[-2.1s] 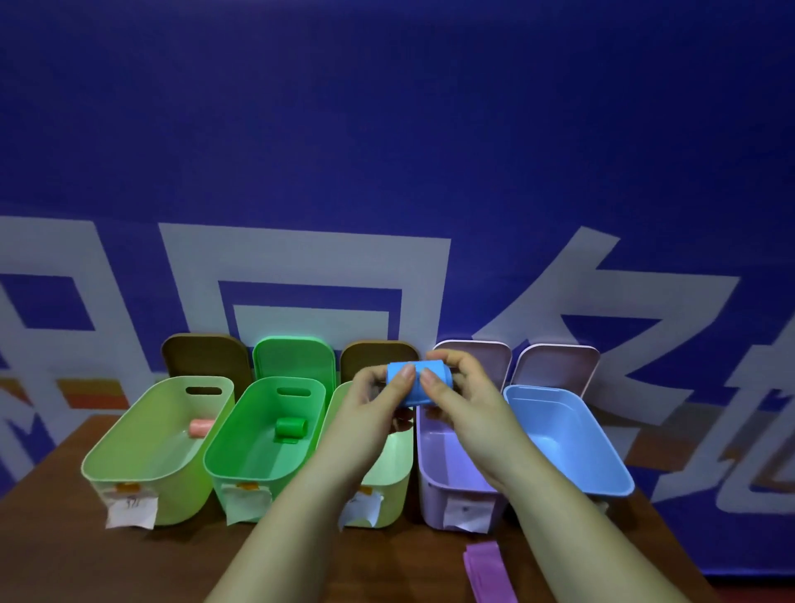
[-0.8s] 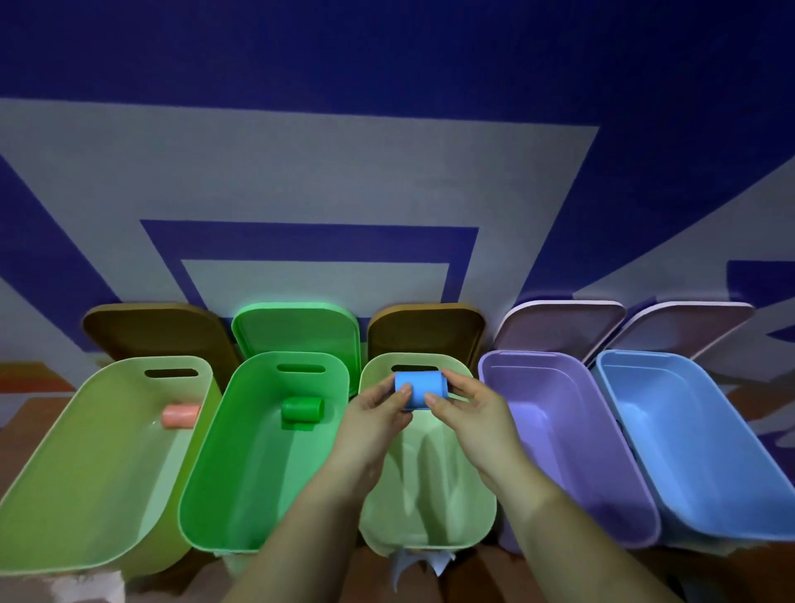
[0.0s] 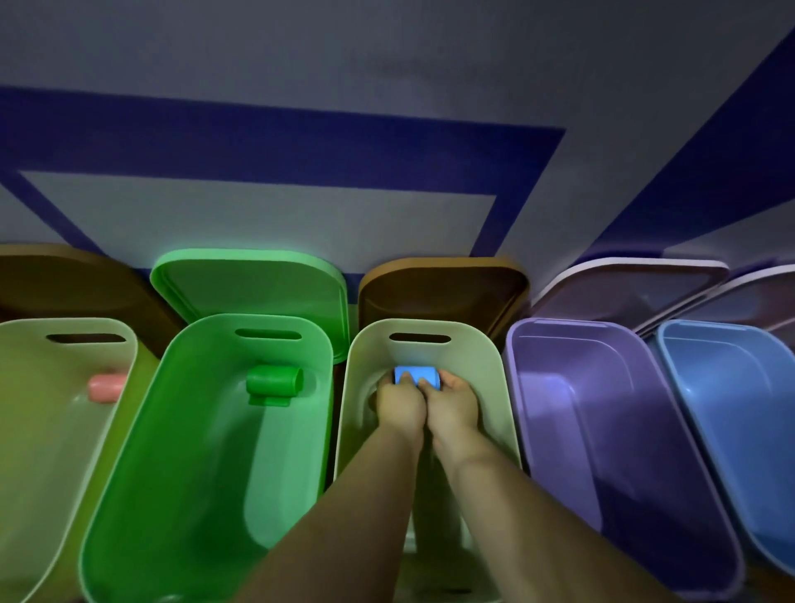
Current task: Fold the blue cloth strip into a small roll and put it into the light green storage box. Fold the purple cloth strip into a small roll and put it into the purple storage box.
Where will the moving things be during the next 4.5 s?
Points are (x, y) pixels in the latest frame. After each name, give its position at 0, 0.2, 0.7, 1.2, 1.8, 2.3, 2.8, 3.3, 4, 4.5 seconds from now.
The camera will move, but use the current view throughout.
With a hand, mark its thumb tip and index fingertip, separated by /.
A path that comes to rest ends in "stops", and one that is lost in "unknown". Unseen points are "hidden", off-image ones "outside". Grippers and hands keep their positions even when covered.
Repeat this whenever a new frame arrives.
blue cloth roll: (416, 377) (417, 378) (418, 376) (418, 390) (421, 401) (421, 401) (421, 401) hidden hidden hidden
left hand: (407, 376)/(406, 374) (405, 374)/(404, 374) (403, 374)/(402, 375) (402, 403)/(394, 379) outside/(650, 403) outside outside outside outside outside
right hand: (421, 385)/(425, 373) (420, 383)/(422, 372) (420, 378)/(427, 376) (430, 385)/(460, 359) outside/(734, 415) outside outside outside outside outside

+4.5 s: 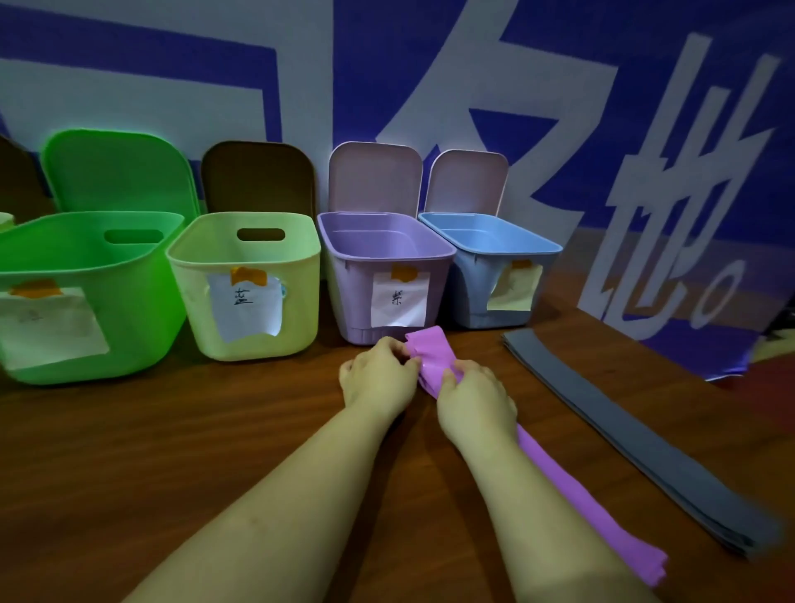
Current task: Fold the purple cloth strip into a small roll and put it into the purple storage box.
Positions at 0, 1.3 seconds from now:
purple cloth strip: (532, 450) outside
left hand: (415, 351)/(407, 350) outside
right hand: (451, 365)/(458, 353) (27, 546)/(176, 573)

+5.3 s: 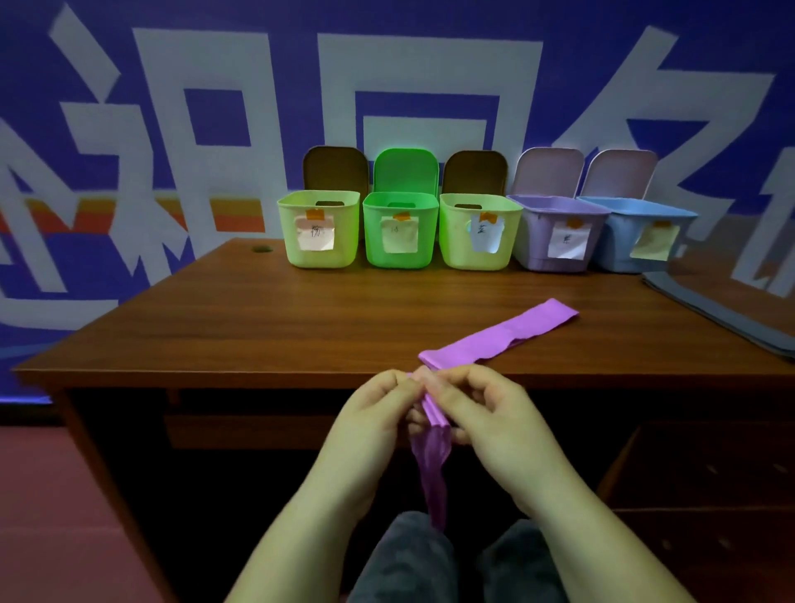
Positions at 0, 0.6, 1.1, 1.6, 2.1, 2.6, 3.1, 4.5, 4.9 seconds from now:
purple cloth strip: (430, 454) (428, 520) (395, 532) (371, 541) (402, 586) (444, 520) (463, 536) outside outside
purple cloth strip: (437, 454) (486, 454) (531, 512) (518, 589) (471, 580) (480, 572) outside outside outside
left hand: (436, 376)/(426, 400) (436, 417)/(430, 431) unknown
right hand: (423, 380)/(414, 384) (503, 424)/(482, 434) (620, 499)/(621, 508) (562, 483)/(562, 515) (450, 503)/(466, 531) (437, 491)/(458, 511) (470, 494)/(476, 510) (478, 524)/(468, 508) (486, 520)/(476, 522)

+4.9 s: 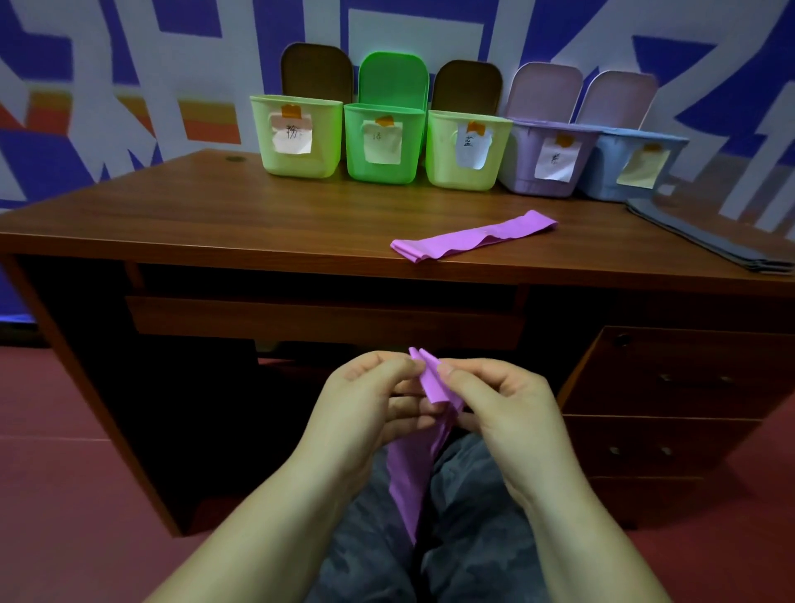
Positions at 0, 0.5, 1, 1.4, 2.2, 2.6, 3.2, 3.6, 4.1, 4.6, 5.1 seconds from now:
purple cloth strip: (407, 463) (425, 459) (411, 470) (398, 470) (444, 315) (454, 248) (452, 243) (442, 249) (448, 248) (440, 252) (449, 267)
purple cloth strip: (420, 458) (459, 430) (422, 464) (406, 465) (444, 315) (454, 248) (452, 243) (442, 249) (448, 248) (440, 252) (449, 267)
left hand: (426, 362)/(436, 366) (440, 367)/(438, 374) (437, 369)/(437, 373) (430, 362)/(437, 365) (488, 214)/(512, 246) (483, 261)/(509, 293) (452, 334)/(465, 359) (406, 393)/(442, 379) (432, 378)/(441, 369) (413, 374)/(417, 380) (392, 267)/(392, 286)
right hand: (439, 367)/(428, 363) (463, 350)/(460, 334) (438, 371)/(430, 347) (443, 366)/(418, 364) (445, 162)/(438, 167) (465, 53)/(457, 63) (490, 51)/(478, 61) (479, 72)/(468, 80) (486, 67)/(477, 73) (472, 73)/(463, 79) (438, 146)/(436, 150)

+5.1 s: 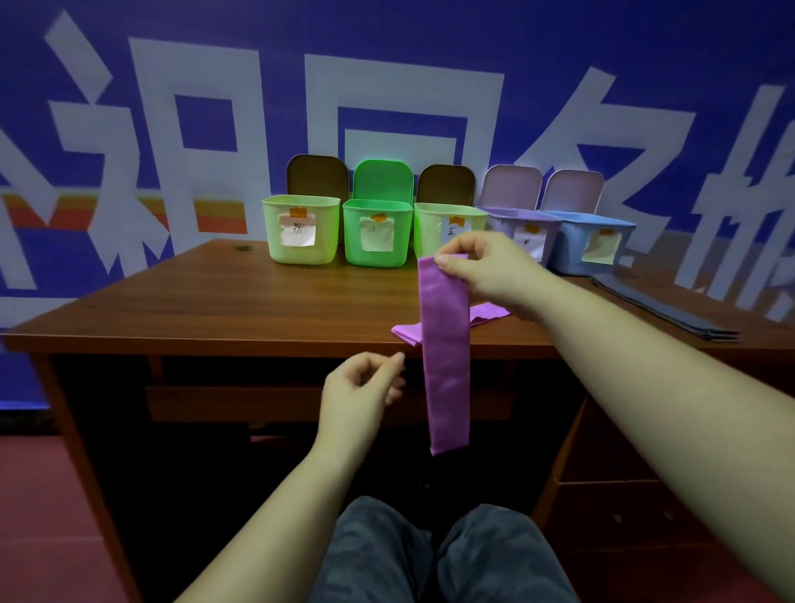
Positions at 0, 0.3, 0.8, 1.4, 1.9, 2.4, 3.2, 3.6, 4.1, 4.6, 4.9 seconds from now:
purple cloth strip: (446, 354) (412, 442) (392, 451) (418, 405) (424, 400) (426, 387) (524, 360) (490, 365) (525, 366) (524, 354) (516, 394)
purple cloth strip: (446, 354) (412, 442) (392, 451) (418, 405) (424, 400) (426, 387) (524, 360) (490, 365) (525, 366) (524, 354) (516, 394)
purple cloth strip: (477, 315) (477, 315) (477, 315) (468, 295) (434, 308) (511, 295) (531, 288) (592, 282) (567, 299) (571, 306) (569, 299)
left hand: (398, 356)/(399, 373) (403, 339)/(415, 352) (400, 372)/(408, 372) (429, 360)/(426, 366) (425, 348)/(419, 358) (421, 339)/(420, 347) (509, 317)/(515, 322) (508, 312)/(505, 327) (512, 324)/(510, 324) (526, 328)/(526, 336) (509, 345)/(502, 356)
right hand: (431, 258)/(430, 262) (409, 345)/(405, 347) (404, 373)/(394, 371) (419, 323)/(426, 332) (447, 304)/(446, 309) (550, 287)/(534, 280) (538, 284)/(543, 286) (605, 271)/(609, 274) (574, 284)/(580, 289) (555, 329)/(564, 322) (557, 321)/(559, 324)

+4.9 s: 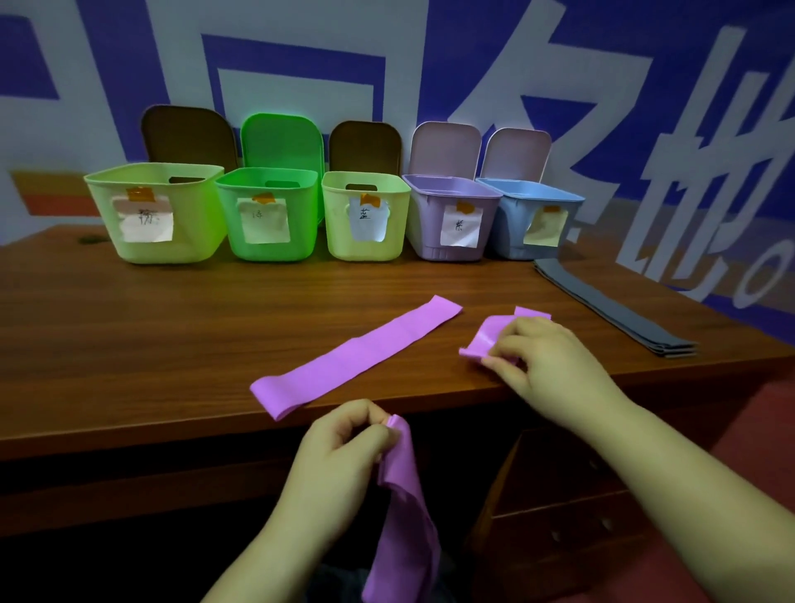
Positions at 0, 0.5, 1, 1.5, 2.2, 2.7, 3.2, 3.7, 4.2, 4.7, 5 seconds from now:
purple cloth strip: (406, 516) outside outside outside outside outside outside outside (255, 567) (262, 579) (256, 574)
purple cloth strip: (406, 516) outside outside outside outside outside outside outside (255, 567) (262, 579) (256, 574)
purple cloth strip: (494, 334) (448, 488) outside outside outside outside outside outside (262, 561) (269, 573) (262, 570)
purple cloth strip: (358, 356) (358, 356) (358, 356) (358, 356) (358, 356) (358, 356) (358, 356) (370, 348) (352, 375) (350, 386) (351, 386)
left hand: (401, 427)/(390, 446) (327, 568)/(325, 568) outside (316, 597)/outside (319, 581)/(313, 596) (312, 574)/(317, 583) (250, 561)/(274, 553) (201, 530)/(203, 521) (262, 467)/(257, 472) (273, 461)/(269, 468) (272, 462)/(269, 466)
right hand: (481, 358)/(486, 358) (374, 532)/(362, 555) outside (329, 590)/(308, 579) (330, 583)/(314, 564) (317, 595)/(289, 588) outside/(231, 560) (264, 425)/(267, 394) (287, 446)/(272, 442) (288, 460)/(266, 464) (286, 465)/(264, 466)

